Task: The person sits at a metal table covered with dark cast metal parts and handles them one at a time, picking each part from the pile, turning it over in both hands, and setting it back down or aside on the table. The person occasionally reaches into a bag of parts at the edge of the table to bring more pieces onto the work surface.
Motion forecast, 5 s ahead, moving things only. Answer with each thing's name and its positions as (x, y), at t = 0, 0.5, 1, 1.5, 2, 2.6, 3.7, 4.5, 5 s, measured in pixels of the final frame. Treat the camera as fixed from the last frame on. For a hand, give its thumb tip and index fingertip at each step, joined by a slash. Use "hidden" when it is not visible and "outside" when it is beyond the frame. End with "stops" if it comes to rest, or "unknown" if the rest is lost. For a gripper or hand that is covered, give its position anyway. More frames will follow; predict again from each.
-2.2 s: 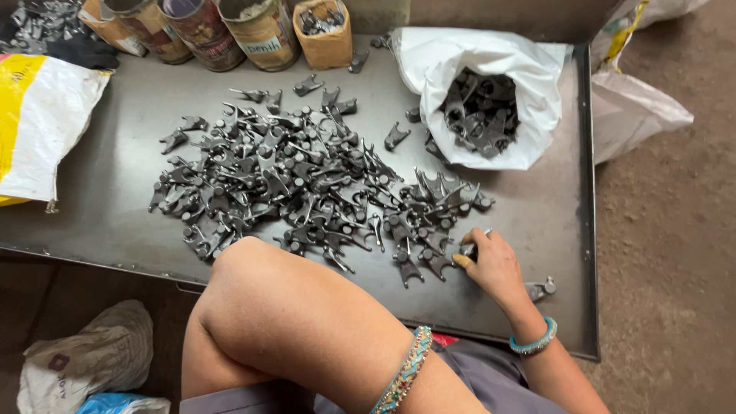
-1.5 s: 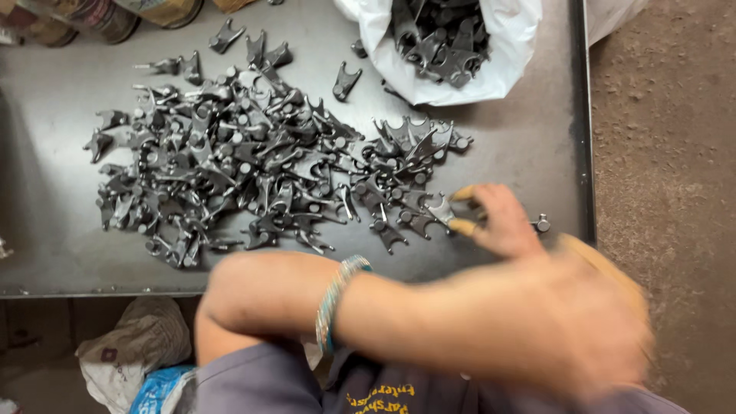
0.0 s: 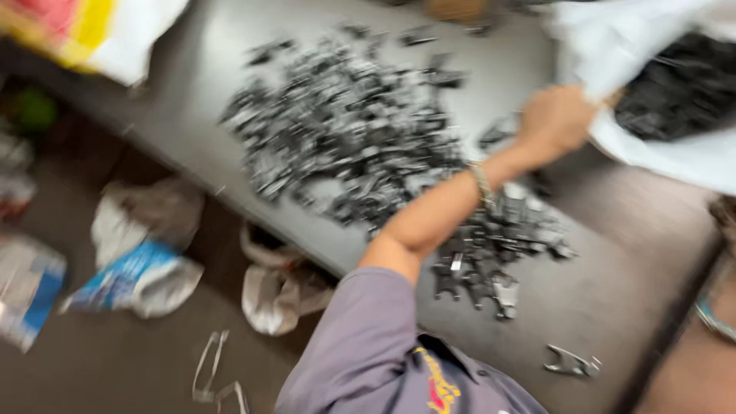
white plastic bag of metal parts: (655, 92) (646, 123) (638, 153) (630, 180) (630, 180) (630, 180) (630, 180) hidden hidden
grey cast metal fork: hidden hidden hidden hidden hidden hidden (541, 272) (519, 322) (499, 353)
left hand: (614, 94)/(582, 108) (501, 220)/(519, 252) (378, 279)/(407, 317) (417, 394)/(422, 373) outside outside (513, 217)/(526, 204) (449, 338)/(460, 343) (475, 335)/(475, 317)

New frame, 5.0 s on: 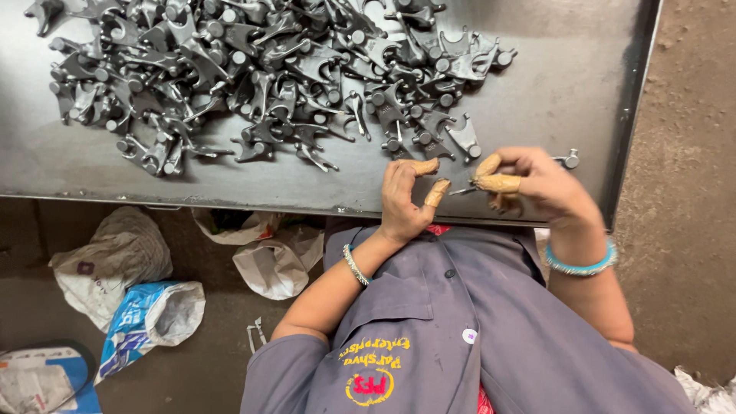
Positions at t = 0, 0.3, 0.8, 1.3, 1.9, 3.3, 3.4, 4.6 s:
grey cast metal fork: (471, 187) (503, 124) hidden hidden hidden hidden hidden hidden
left hand: (442, 184)/(433, 166) (452, 172)/(422, 137) (489, 173)/(454, 134) (487, 183)/(467, 126) (479, 178)/(468, 136) (470, 175)/(470, 145) (471, 178)/(471, 147) (477, 172)/(455, 134)
right hand: (490, 175)/(482, 174) (514, 127)/(510, 92) (512, 148)/(488, 167) (513, 140)/(493, 168) (482, 198)/(465, 192) (517, 159)/(495, 141) (509, 163)/(489, 141) (506, 142)/(470, 137)

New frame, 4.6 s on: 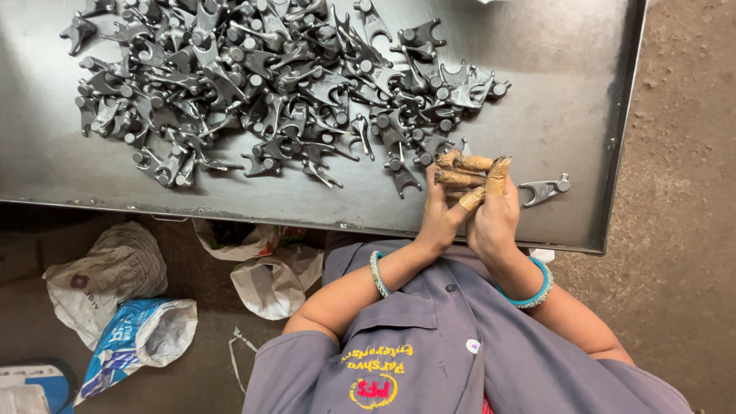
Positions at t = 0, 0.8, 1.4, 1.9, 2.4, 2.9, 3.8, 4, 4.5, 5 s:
grey cast metal fork: hidden (467, 161) (483, 182) (456, 204) hidden hidden hidden hidden hidden hidden
grey cast metal fork: (434, 169) (434, 169) (434, 169) (434, 169) (436, 167) (473, 188) (457, 183) (455, 185) hidden hidden
grey cast metal fork: (403, 178) (403, 178) (403, 178) (403, 178) (403, 178) (403, 178) (403, 178) (403, 178) (403, 178) (438, 179)
left hand: (476, 194)/(455, 158) (434, 203)/(431, 192) (423, 197)/(423, 187) (433, 196)/(419, 179) (412, 196)/(386, 160) (426, 196)/(414, 167) (432, 187)/(436, 184) (429, 185)/(433, 185) (400, 166)/(384, 138) (391, 157)/(377, 122)
right hand: (503, 166)/(470, 161) (460, 178)/(482, 149) (495, 186)/(503, 170) (475, 206)/(472, 200) (426, 190)/(430, 151) (483, 194)/(493, 168) (478, 185)/(468, 179) (475, 186)/(465, 185) (499, 137)/(511, 96) (442, 194)/(440, 169)

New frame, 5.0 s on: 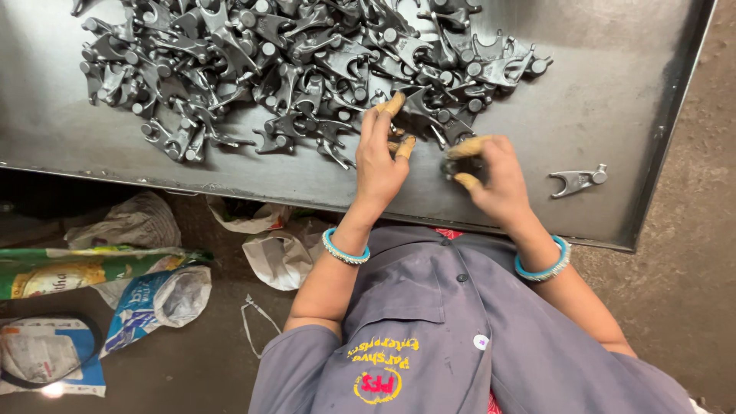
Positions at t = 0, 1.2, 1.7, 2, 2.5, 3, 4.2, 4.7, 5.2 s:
grey cast metal fork: (460, 168) (481, 175) hidden hidden hidden hidden hidden hidden hidden
grey cast metal fork: hidden (458, 159) (464, 167) (470, 172) (488, 166) (505, 167) (477, 167) (495, 152) hidden
grey cast metal fork: hidden hidden hidden hidden (469, 135) (469, 135) (469, 135) (469, 135) (456, 149)
left hand: (408, 137)/(395, 99) (455, 175)/(459, 166) (417, 155)/(421, 141) (424, 156)/(417, 130) (427, 155)/(414, 114) (445, 174)/(433, 152) (450, 174)/(453, 166) (454, 171)/(439, 152) (442, 192)/(441, 173)
right hand: (459, 178)/(459, 153) (497, 179)/(488, 173) (563, 106)/(580, 72) (472, 172)/(482, 159) (479, 176)/(487, 154) (532, 175)/(536, 139) (501, 175)/(495, 163) (522, 151)/(512, 154) (465, 159)/(451, 138)

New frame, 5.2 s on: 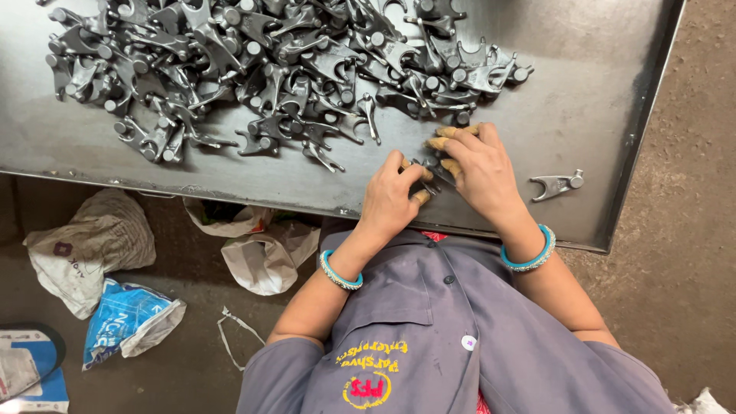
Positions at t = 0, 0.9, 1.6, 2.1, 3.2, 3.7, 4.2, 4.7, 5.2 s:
grey cast metal fork: (440, 154) (472, 172) (513, 147) hidden hidden hidden hidden hidden hidden
grey cast metal fork: hidden (465, 136) (465, 136) (467, 140) (501, 156) (495, 158) (507, 157) (473, 170) (468, 166)
grey cast metal fork: hidden (430, 154) (430, 154) (430, 154) (432, 181) (432, 180) (461, 153) (446, 145) (446, 145)
left hand: (426, 196)/(426, 177) (450, 176)/(453, 160) (441, 172)/(433, 157) (434, 171)/(424, 144) (431, 188)/(430, 172) (432, 188)/(430, 172) (472, 190)/(461, 146) (455, 178)/(452, 161) (441, 157)/(446, 162)
right hand: (448, 163)/(436, 143) (495, 176)/(497, 146) (523, 131)/(516, 125) (476, 161)/(476, 151) (496, 166)/(509, 152) (486, 172)/(489, 152) (522, 169)/(536, 137) (495, 177)/(502, 141) (482, 182)/(481, 164)

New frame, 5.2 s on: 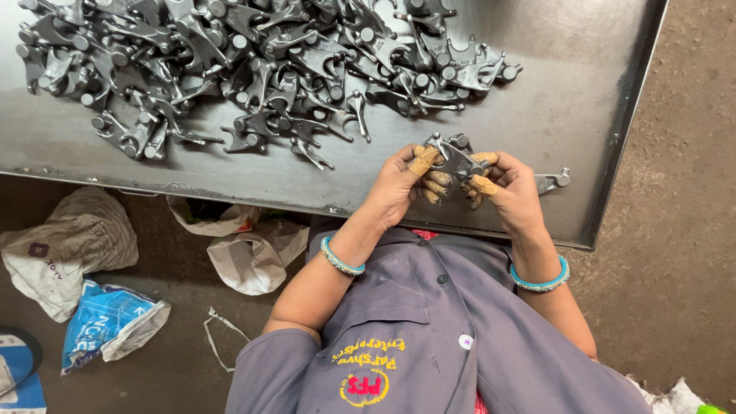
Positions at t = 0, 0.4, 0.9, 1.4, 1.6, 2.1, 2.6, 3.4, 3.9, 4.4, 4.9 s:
grey cast metal fork: (459, 143) (459, 143) (459, 143) (477, 155) (486, 162) (472, 168) (464, 165) (433, 166) (307, 145) (114, 226) hidden
grey cast metal fork: (435, 141) (435, 141) (445, 159) (430, 164) (432, 171) hidden hidden hidden (431, 155) (445, 138) (459, 151)
left hand: (431, 155)/(436, 159) (439, 168)/(439, 171) (450, 185)/(447, 146) (438, 184)/(423, 173) (451, 189)/(438, 155) (446, 183)/(441, 158) (438, 172)/(439, 161) (419, 166)/(422, 166) (298, 141)/(295, 148) (100, 243)/(99, 240) (192, 154)/(179, 143)
right hand: (472, 179)/(471, 161) (474, 178)/(471, 165) (541, 103)/(567, 67) (462, 165)/(473, 146) (512, 161)/(513, 135) (495, 161)/(492, 137) (485, 164)/(478, 162) (444, 191)/(452, 169) (417, 174)/(427, 137) (460, 157)/(456, 143) (454, 162)/(466, 136)

